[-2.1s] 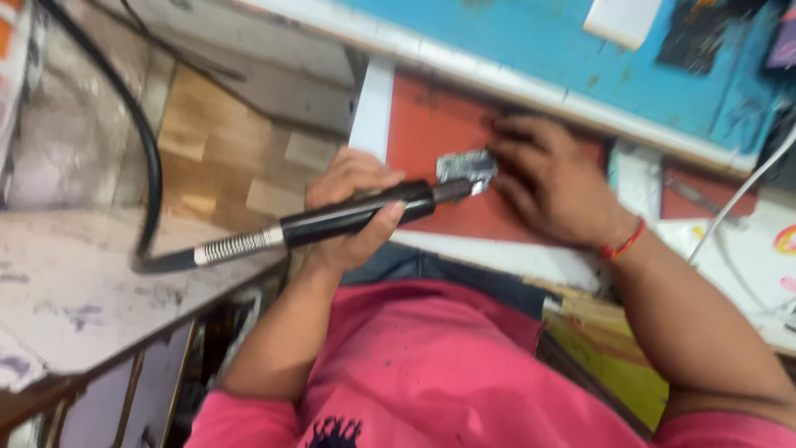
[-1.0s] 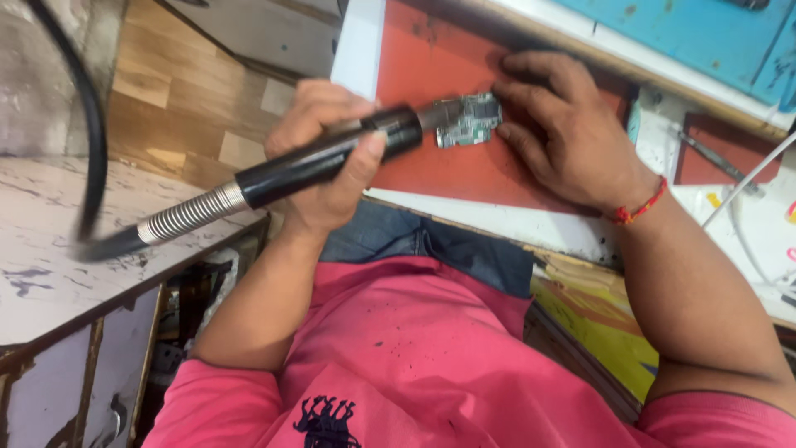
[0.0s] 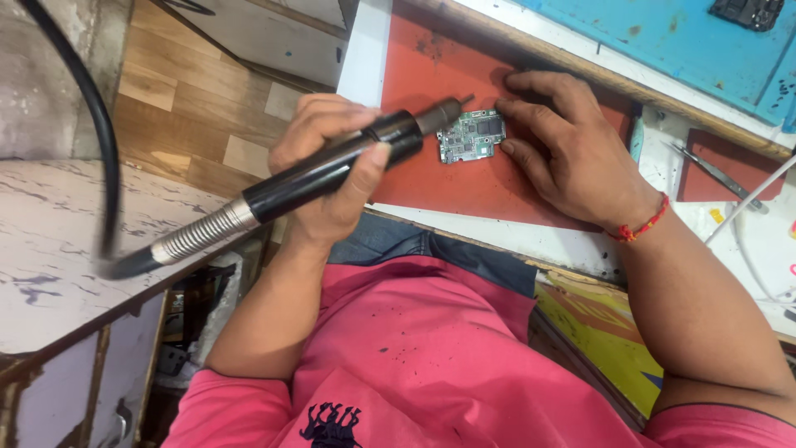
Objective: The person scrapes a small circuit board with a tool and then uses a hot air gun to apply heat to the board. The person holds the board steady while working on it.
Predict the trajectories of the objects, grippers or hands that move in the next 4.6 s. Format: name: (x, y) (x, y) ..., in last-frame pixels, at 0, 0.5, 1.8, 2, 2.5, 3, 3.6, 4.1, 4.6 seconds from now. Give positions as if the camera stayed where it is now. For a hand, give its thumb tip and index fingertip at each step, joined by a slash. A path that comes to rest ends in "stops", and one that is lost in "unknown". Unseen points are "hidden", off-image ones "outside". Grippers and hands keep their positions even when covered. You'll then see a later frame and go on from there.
black hot air gun: (326, 172) (343, 173) (356, 200) (343, 189) (340, 181) (338, 183) (326, 163) (324, 168) (335, 161)
left hand: (397, 163)/(378, 135) (413, 174)/(399, 140) (414, 177)/(396, 143) (405, 176)/(392, 144) (396, 164)/(383, 137) (390, 161)/(375, 134) (388, 145)/(370, 113) (392, 163)/(377, 135) (401, 150)/(387, 115)
right hand: (509, 147)/(503, 101) (514, 143)/(509, 96) (509, 142)/(503, 93) (510, 143)/(503, 94) (510, 139)/(503, 92) (514, 133)/(509, 87) (502, 151)/(498, 107) (507, 141)/(503, 98) (505, 332)/(521, 322)

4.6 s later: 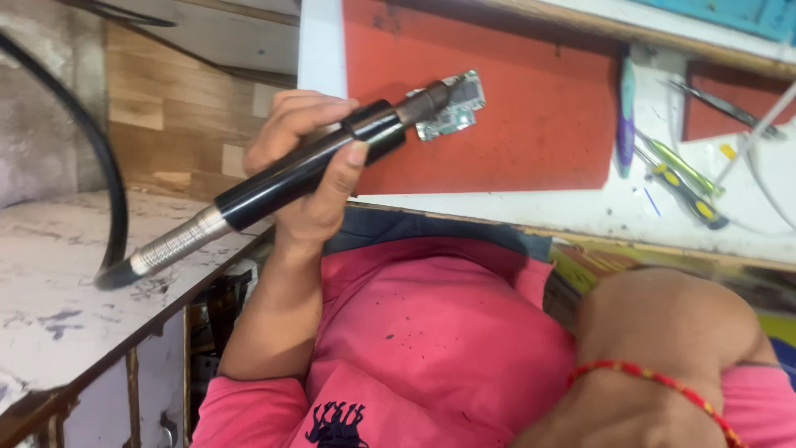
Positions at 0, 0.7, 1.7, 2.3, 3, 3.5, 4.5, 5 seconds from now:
black hot air gun: (305, 169) (326, 197) (329, 180) (316, 177) (311, 177) (314, 181) (317, 183) (315, 175)
left hand: (370, 150)/(353, 116) (379, 184)/(367, 162) (377, 168)/(364, 146) (378, 160)/(361, 134) (367, 151)/(352, 124) (364, 155)/(349, 134) (383, 170)/(361, 138) (379, 155)/(356, 128)
right hand: (496, 324)/(511, 311) (523, 151)/(515, 103) (516, 142)/(513, 110) (498, 137)/(490, 98) (490, 134)/(481, 91) stops

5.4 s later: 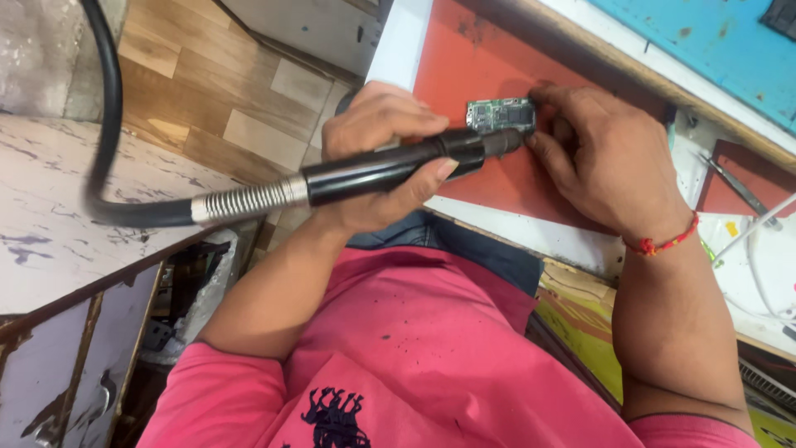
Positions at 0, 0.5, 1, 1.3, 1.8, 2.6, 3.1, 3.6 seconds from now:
black hot air gun: (386, 169) (380, 167) (385, 172) (377, 166) (367, 160) (379, 167) (375, 166) (369, 160)
left hand: (445, 159)/(431, 119) (437, 153)/(424, 124) (440, 157)/(426, 124) (436, 146)/(420, 114) (428, 142)/(411, 114) (445, 152)/(428, 117) (443, 154)/(428, 116) (433, 150)/(419, 117)

